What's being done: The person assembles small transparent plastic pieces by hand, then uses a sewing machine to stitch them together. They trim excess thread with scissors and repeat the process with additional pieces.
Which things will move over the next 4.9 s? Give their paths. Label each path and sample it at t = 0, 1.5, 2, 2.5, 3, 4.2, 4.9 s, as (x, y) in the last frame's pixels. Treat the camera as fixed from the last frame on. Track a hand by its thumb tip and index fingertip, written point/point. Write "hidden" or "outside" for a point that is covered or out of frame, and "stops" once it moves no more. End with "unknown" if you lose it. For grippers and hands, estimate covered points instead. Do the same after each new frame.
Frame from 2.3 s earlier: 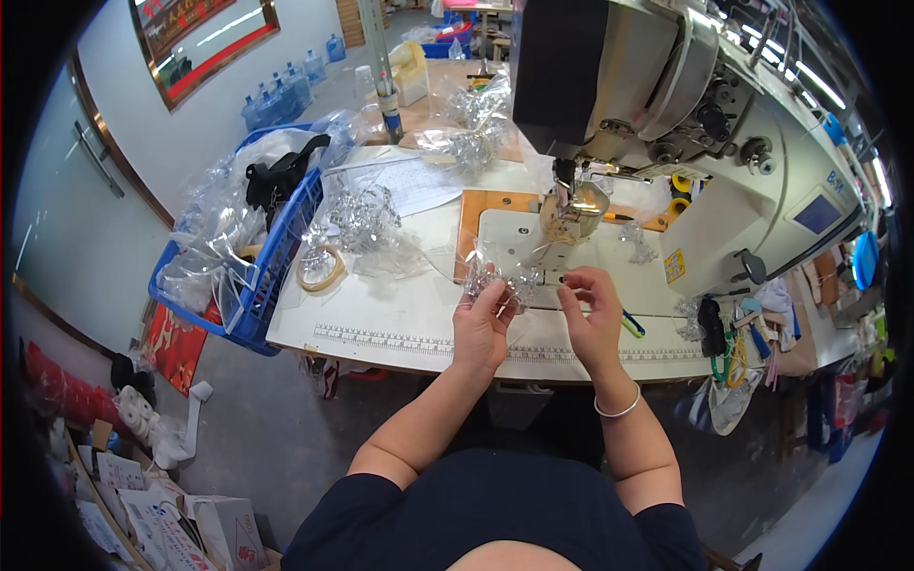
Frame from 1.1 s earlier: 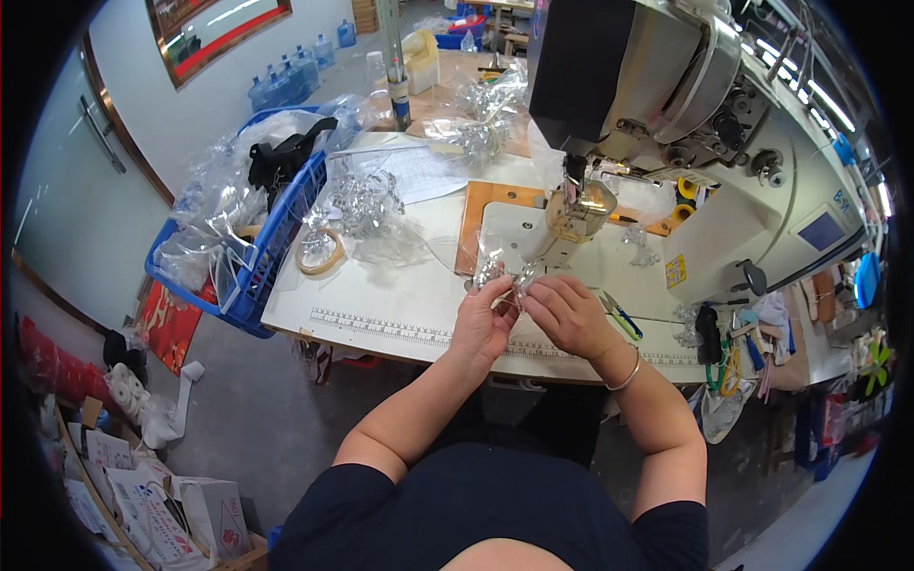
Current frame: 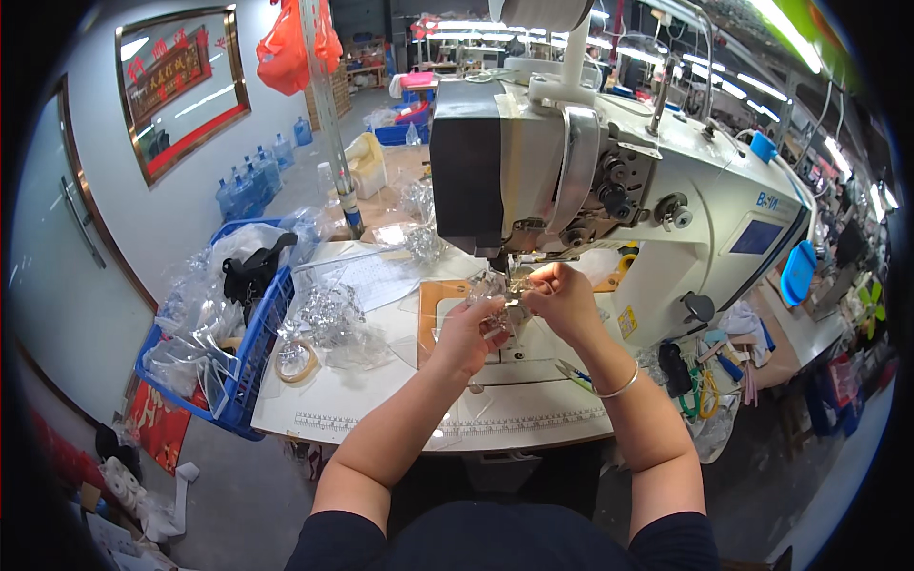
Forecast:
clear plastic piece with silver rhinestone bow: (498, 294) (492, 283) (478, 277) (414, 347) (431, 372) (470, 418) (495, 416)
green and blue thread snips: (576, 375) (576, 375) (576, 375) (512, 369) (469, 373) (505, 414) (529, 393)
left hand: (498, 297)/(496, 298) (492, 282)/(493, 275) (470, 263)/(466, 260) (426, 352)/(420, 335) (436, 387)/(430, 357) (469, 441)/(485, 447) (482, 447)/(502, 443)
right hand: (527, 295)/(536, 283) (528, 273)/(527, 285) (573, 333)/(579, 328) (517, 373)/(516, 352) (467, 384)/(477, 369) (512, 425)/(510, 412) (518, 397)/(511, 384)

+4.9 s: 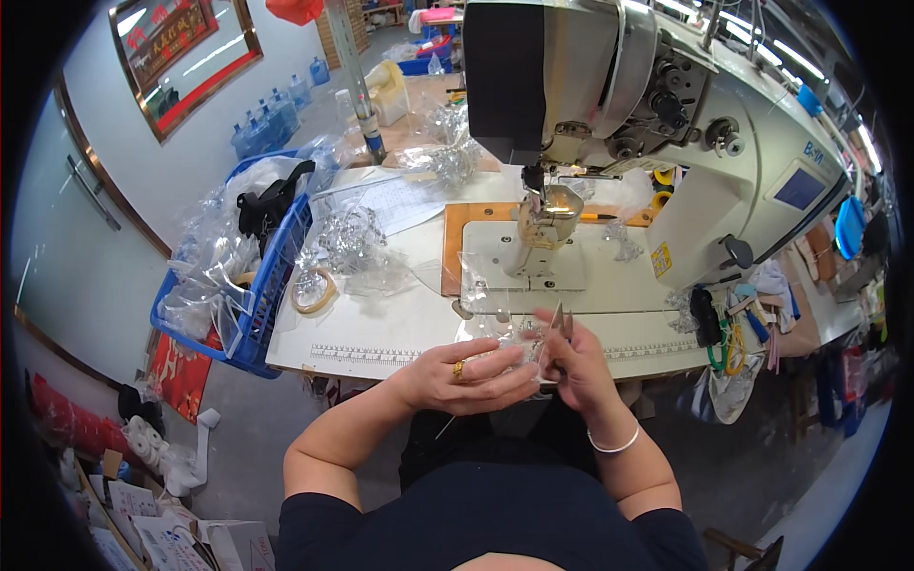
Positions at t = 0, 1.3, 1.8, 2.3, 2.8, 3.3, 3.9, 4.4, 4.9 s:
clear plastic piece with silver rhinestone bow: (524, 347) (313, 178) hidden hidden hidden hidden hidden hidden hidden
green and blue thread snips: (561, 323) (627, 308) (628, 318) stops
silver rhinestone bow: (621, 241) (621, 241) (621, 241) (621, 241) (621, 241) (621, 241) (621, 241) (621, 240) (543, 327)
transparent plastic strip: hidden (462, 331) (462, 331) (468, 334) (477, 339) (407, 414) (507, 352) (466, 333) (526, 366)
left hand: (508, 381)/(530, 377) (307, 203)/(310, 176) (346, 227)/(355, 225) (467, 267)/(465, 250) (474, 304)/(480, 302) (391, 351)/(379, 351) (490, 338)/(493, 323) (441, 307)/(447, 297) (525, 335)/(527, 330)
right hand: (548, 327)/(541, 313) (614, 309)/(603, 309) (619, 318)/(628, 308) (499, 313)/(507, 293) (493, 268)/(483, 276) (462, 249)/(464, 236) (504, 325)/(496, 323) (618, 251)/(634, 233) (539, 319)/(535, 306)

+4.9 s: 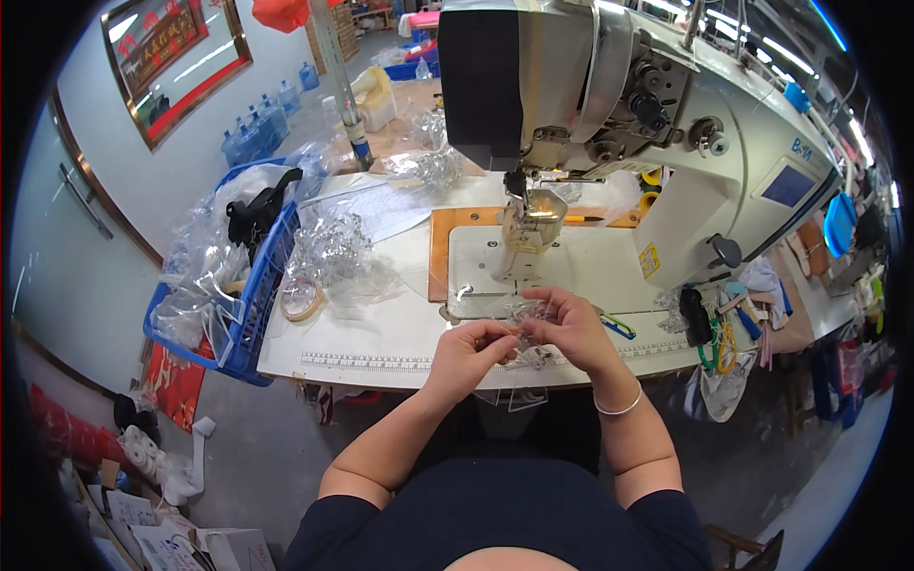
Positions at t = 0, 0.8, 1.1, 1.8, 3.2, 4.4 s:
silver rhinestone bow: (531, 331) (510, 344) (506, 342) (506, 345) (491, 344) (494, 341)
transparent plastic strip: (514, 371) (507, 372) (503, 374) (499, 376) (492, 381) (507, 377)
left hand: (513, 340)/(516, 334) (495, 344)/(495, 338) (494, 344)/(486, 334) (497, 346)/(486, 334) (476, 345)/(477, 312) (482, 342)/(481, 320)
right hand: (527, 324)/(523, 310) (513, 319)/(515, 326) (514, 315)/(517, 326) (516, 318)/(517, 328) (499, 343)/(502, 337) (503, 344)/(508, 343)

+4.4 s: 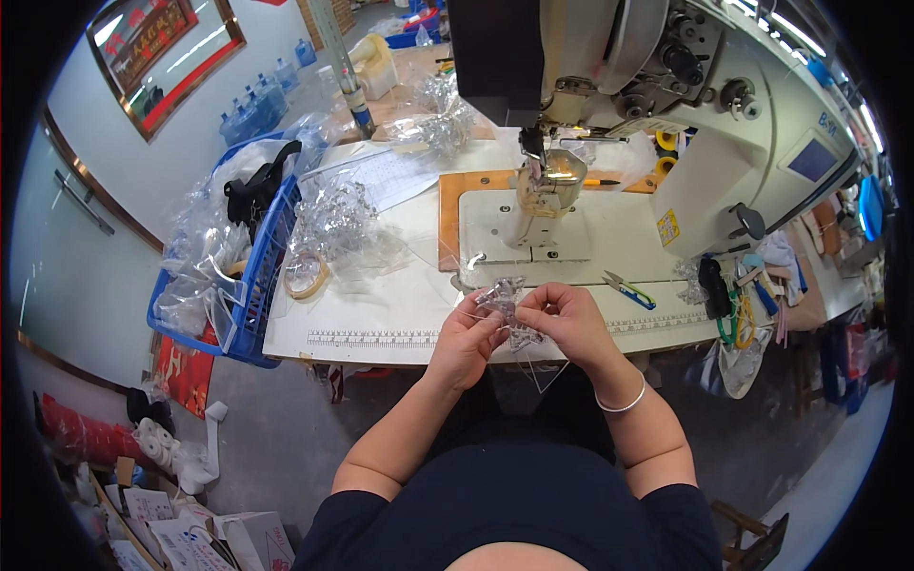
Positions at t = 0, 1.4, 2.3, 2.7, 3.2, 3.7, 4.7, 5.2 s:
transparent plastic strip: (526, 351) (518, 358) (517, 360) (519, 358) (518, 358) (515, 363) (510, 357) (507, 361)
left hand: (497, 314)/(495, 289) (501, 323)/(501, 299) (508, 327)/(503, 299) (502, 320)/(499, 299) (500, 318)/(500, 294) (499, 313)/(496, 298) (513, 332)/(504, 292) (513, 324)/(507, 289)
right hand: (520, 315)/(525, 314) (524, 318)/(529, 317) (524, 322)/(529, 320) (526, 321)/(531, 318) (527, 319)/(532, 318) (524, 321)/(529, 317) (521, 302)/(521, 294) (519, 317)/(532, 296)

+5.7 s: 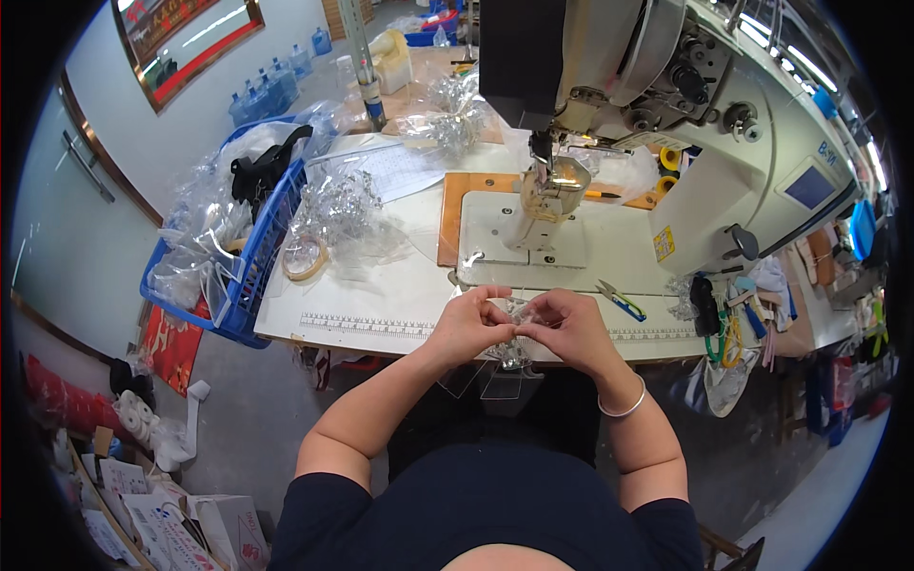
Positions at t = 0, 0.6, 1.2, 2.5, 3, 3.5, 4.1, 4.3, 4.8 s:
green and blue thread snips: (621, 300) (621, 300) (621, 300) (621, 300) (621, 300) (612, 310) (519, 278) (516, 287) (528, 309)
silver rhinestone bow: (514, 337) (557, 322) (539, 204) (528, 192) (527, 192) (467, 207) (488, 299) (490, 311) (500, 313)
transparent plastic strip: (493, 365) (533, 342) (524, 209) (493, 184) (492, 182) (455, 227) (476, 337) (477, 344) (521, 341)
left hand: (514, 331)/(507, 295) (563, 324)/(568, 293) (547, 198)/(534, 191) (519, 174)/(525, 171) (522, 172)/(523, 171) (463, 205)/(464, 186) (491, 308)/(496, 286) (493, 313)/(497, 295) (478, 331)/(478, 334)
right hand: (522, 331)/(533, 318) (581, 310)/(582, 309) (570, 201)/(570, 206) (562, 175)/(566, 174) (560, 173)/(560, 178) (625, 322)/(625, 311) (523, 296)/(528, 268) (526, 299)/(528, 278) (548, 325)/(545, 303)

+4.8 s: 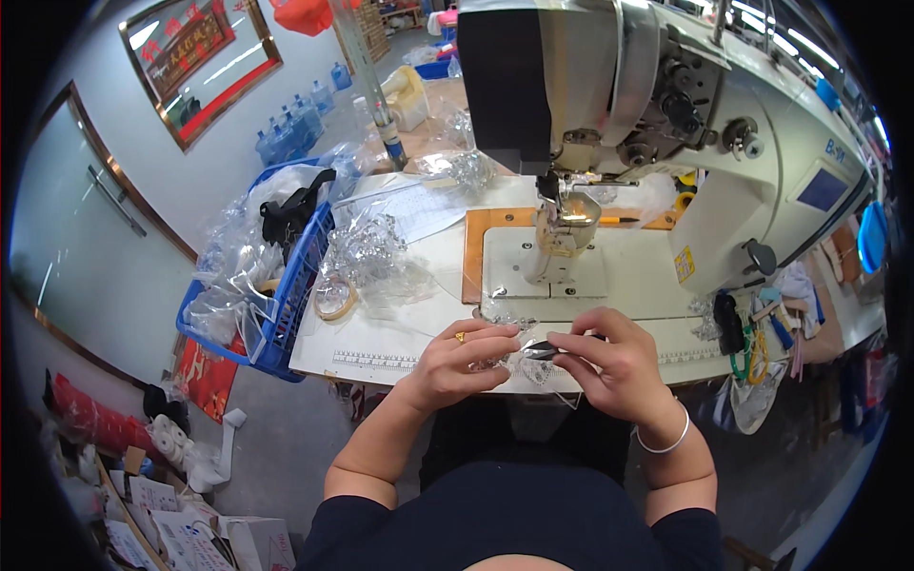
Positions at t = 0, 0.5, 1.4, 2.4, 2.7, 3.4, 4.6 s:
green and blue thread snips: (540, 350) (539, 364) (632, 322) stops
silver rhinestone bow: (520, 350) (523, 362) (503, 314) (541, 346) (530, 352) (554, 316) (541, 350)
transparent plastic strip: (540, 375) (524, 412) (494, 322) (530, 385) (524, 384) (541, 327) (535, 372)
left hand: (499, 367)/(498, 370) (503, 382)/(501, 378) (501, 322)/(497, 295) (511, 311)/(530, 299) (522, 315)/(528, 303) (515, 332)/(502, 306) (537, 340)/(555, 331)
right hand: (564, 361)/(560, 340) (552, 372)/(548, 357) (586, 322)/(588, 305) (553, 316)/(539, 330) (545, 326)/(529, 319) (563, 311)/(562, 294) (551, 326)/(556, 317)

